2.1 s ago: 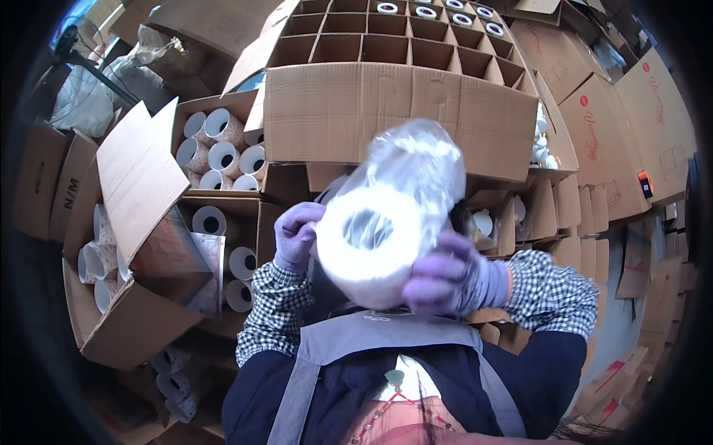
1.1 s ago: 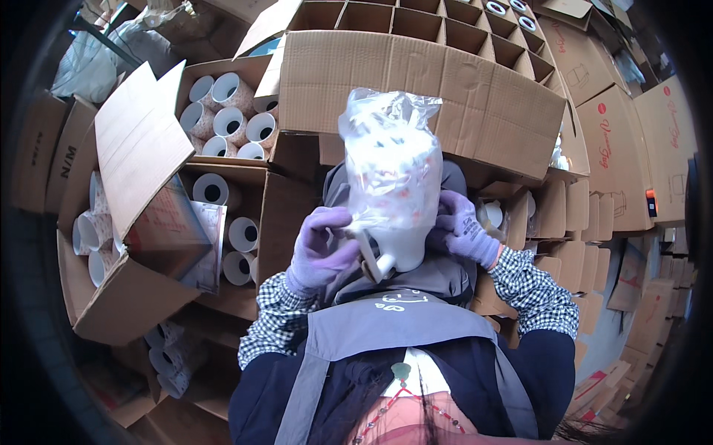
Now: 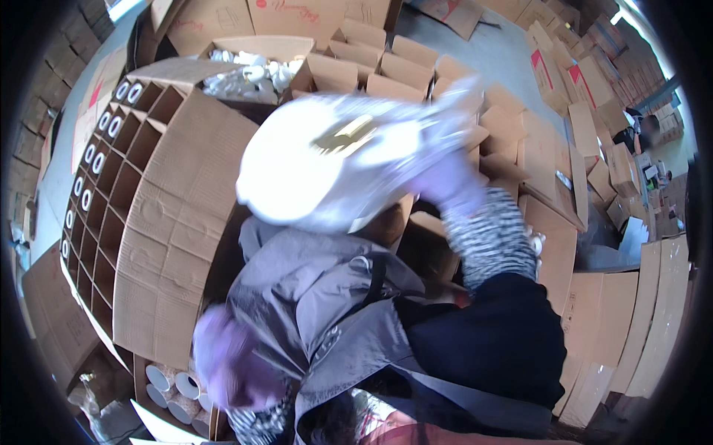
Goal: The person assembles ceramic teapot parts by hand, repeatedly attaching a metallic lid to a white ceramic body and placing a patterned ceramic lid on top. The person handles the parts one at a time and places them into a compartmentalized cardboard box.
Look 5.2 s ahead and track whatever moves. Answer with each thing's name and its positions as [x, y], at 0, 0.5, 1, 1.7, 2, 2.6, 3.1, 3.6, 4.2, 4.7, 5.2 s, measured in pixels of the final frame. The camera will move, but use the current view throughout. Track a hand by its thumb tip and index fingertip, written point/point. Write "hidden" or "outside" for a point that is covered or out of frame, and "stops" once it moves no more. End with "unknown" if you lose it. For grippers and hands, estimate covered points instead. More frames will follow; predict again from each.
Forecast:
floral vacuum jug with white top: [329, 165] [458, 92] [319, 55] [323, 109] [325, 104] [313, 108] [340, 109] stops
clear plastic bag: [373, 150] [473, 105] [331, 59] [326, 113] [328, 108] [315, 113] [344, 110] stops
white jug body with handle: hidden hidden hidden hidden hidden hidden hidden [509, 313] [509, 313] [509, 315] [526, 301]
clear plastic bag: hidden hidden hidden hidden hidden hidden hidden [511, 306] [511, 306] [514, 308] [527, 295]
left hand: [308, 332]/[303, 318] [423, 319]/[433, 277] [275, 179]/[280, 162] [250, 201]/[251, 184] [258, 210]/[258, 194] [260, 229]/[260, 212] [332, 224]/[342, 206] [441, 269]/[446, 246] [309, 224]/[312, 202] [142, 259]/[141, 239] [281, 257]/[288, 234]
right hand: [370, 173]/[364, 150] [507, 97]/[500, 85] [333, 45]/[338, 33] [324, 121]/[334, 118] [329, 114]/[335, 113] [326, 108]/[329, 114] [459, 186]/[464, 175] [554, 345]/[559, 344] [504, 318]/[504, 316] [504, 315]/[504, 314] [536, 297]/[535, 296]

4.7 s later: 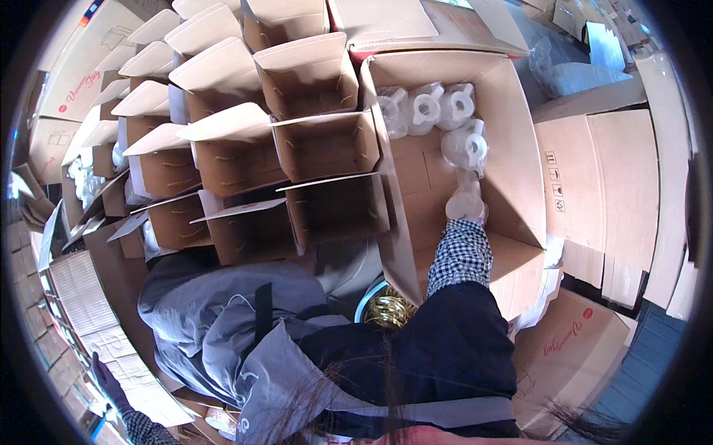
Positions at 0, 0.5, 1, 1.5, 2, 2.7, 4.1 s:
white jug body with handle: [466, 204] [466, 190] [183, 285] [215, 400] [215, 370] [206, 368] [141, 314]
clear plastic bag: [467, 194] [460, 184] [145, 312] [203, 398] [182, 386] [77, 346] [72, 321]
left hand: [99, 363]/[94, 353] [125, 325]/[118, 311] [169, 363]/[145, 312] [170, 390]/[169, 373] [173, 382]/[173, 364] [183, 389]/[178, 377] [351, 293]/[352, 290]
right hand: [452, 211]/[454, 207] [470, 187]/[471, 182] [196, 403]/[191, 404] [206, 432]/[165, 416] [152, 418]/[133, 401] unknown

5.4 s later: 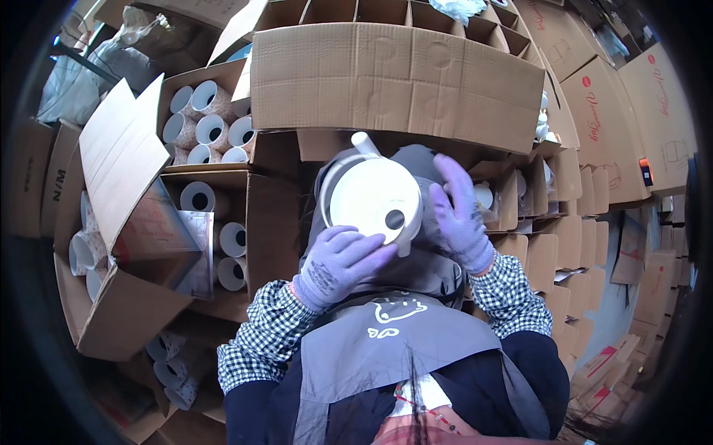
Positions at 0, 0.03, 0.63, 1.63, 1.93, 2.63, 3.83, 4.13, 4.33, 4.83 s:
white jug body with handle: [375, 200] [378, 202] [379, 216] [367, 224] [363, 224] [349, 211] [365, 219] stops
clear plastic bag: [457, 8] [457, 8] [457, 8] [457, 8] [457, 8] outside outside stops
thin gold ring: [362, 200] [367, 201] [379, 220] [372, 224] [370, 225] [356, 216] [375, 220] stops
shiny glass vacuum liner: outside outside outside outside outside outside outside [411, 13] [408, 32] [446, 113]
left hand: [371, 263]/[394, 247] [373, 265]/[399, 250] [357, 235]/[330, 194] [318, 177]/[307, 142] [348, 154]/[344, 127] [323, 147]/[319, 131] [352, 118]/[337, 82] [424, 33]/outside [415, 51]/outside [369, 6]/[402, 5]
right hand: [427, 193]/[432, 164] [429, 192]/[443, 153] [419, 206]/[417, 168] [401, 262]/[403, 186] [399, 255]/[410, 190] outside unknown

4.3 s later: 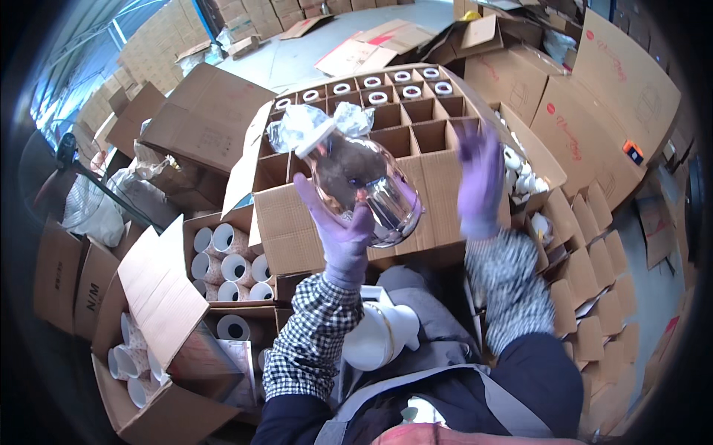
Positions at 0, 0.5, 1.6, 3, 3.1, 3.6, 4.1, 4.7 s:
white jug body with handle: [379, 335] [379, 335] [384, 342] [390, 348] [399, 347] [457, 348] [456, 357] [458, 359]
thin gold ring: [387, 335] [387, 335] hidden [420, 343] [434, 339] hidden hidden hidden
shiny glass vacuum liner: [363, 187] [410, 244] [473, 319] [443, 327] [452, 324] [448, 348] [443, 357] [448, 357]
left hand: [368, 208]/[299, 177] [318, 202]/[350, 168] [378, 299]/[391, 282] [374, 331]/[381, 317] [378, 321]/[385, 311] [436, 312]/[442, 292] [436, 325]/[446, 303] [434, 321]/[443, 296]
right hand: [498, 140]/[479, 115] [447, 255]/[452, 206] [516, 307]/[499, 277] [449, 345]/[452, 298] [455, 346]/[455, 301] [484, 317]/[470, 321] [483, 318]/[470, 316] [475, 307]/[463, 305]

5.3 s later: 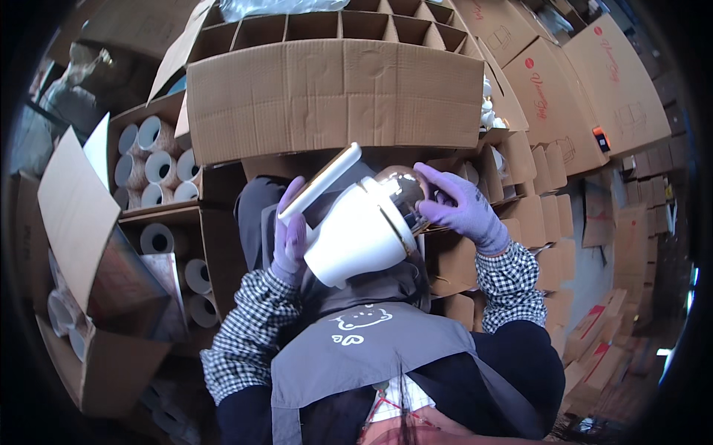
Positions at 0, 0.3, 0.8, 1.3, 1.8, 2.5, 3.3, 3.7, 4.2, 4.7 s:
white jug body with handle: [355, 235] [341, 241] [332, 257] [328, 262] [339, 268] [312, 190] [337, 253] stops
thin gold ring: [384, 218] [353, 233] [334, 253] [327, 256] hidden hidden [331, 243] [338, 248] stops
shiny glass vacuum liner: [401, 197] [390, 211] [350, 219] [337, 220] [342, 222] [306, 215] [331, 200] stops
floral jug base shell: hidden hidden hidden hidden hidden hidden hidden [49, 278] [28, 274] [175, 59]
left hand: [299, 216]/[302, 180] [306, 224]/[274, 202] [315, 220]/[310, 186] [296, 226]/[281, 188] [326, 239]/[313, 188] [281, 235]/[286, 185] [88, 325]/[49, 291] [80, 283]/[78, 269] unknown
right hand: [419, 212]/[420, 167] [398, 247]/[413, 183] [369, 259]/[358, 202] [347, 262]/[340, 200] [353, 259]/[342, 198] [317, 263]/[309, 199] [339, 214]/[345, 155] [432, 147]/[430, 126] [459, 140]/[457, 113] [418, 71]/[300, 53]

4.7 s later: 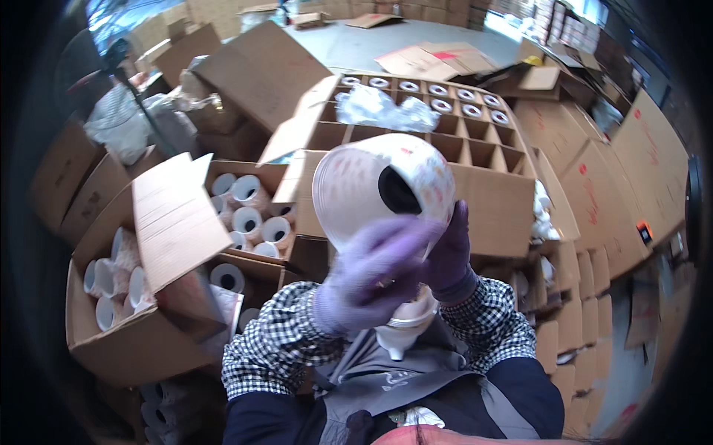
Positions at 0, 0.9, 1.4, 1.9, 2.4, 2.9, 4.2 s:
white jug body with handle: [401, 329] [401, 329] [418, 322] [400, 305] [404, 305] [414, 308] [416, 311]
thin gold ring: [407, 322] [407, 322] [405, 326] [403, 331] [401, 336] [406, 332] [402, 328]
floral jug base shell: [384, 195] [421, 207] [447, 213] [414, 216] [409, 257] [415, 262] [416, 265]
left hand: [409, 271]/[421, 215] [354, 222]/[337, 192] [395, 334]/[385, 274] [319, 250]/[322, 227] [373, 272]/[372, 238] [381, 276]/[375, 240] [377, 277]/[360, 235]
right hand: [464, 201]/[404, 184] [448, 209]/[439, 175] [496, 219]/[473, 199] [450, 234]/[434, 199] [435, 291]/[411, 235] [441, 296]/[414, 242] [435, 278]/[439, 242]

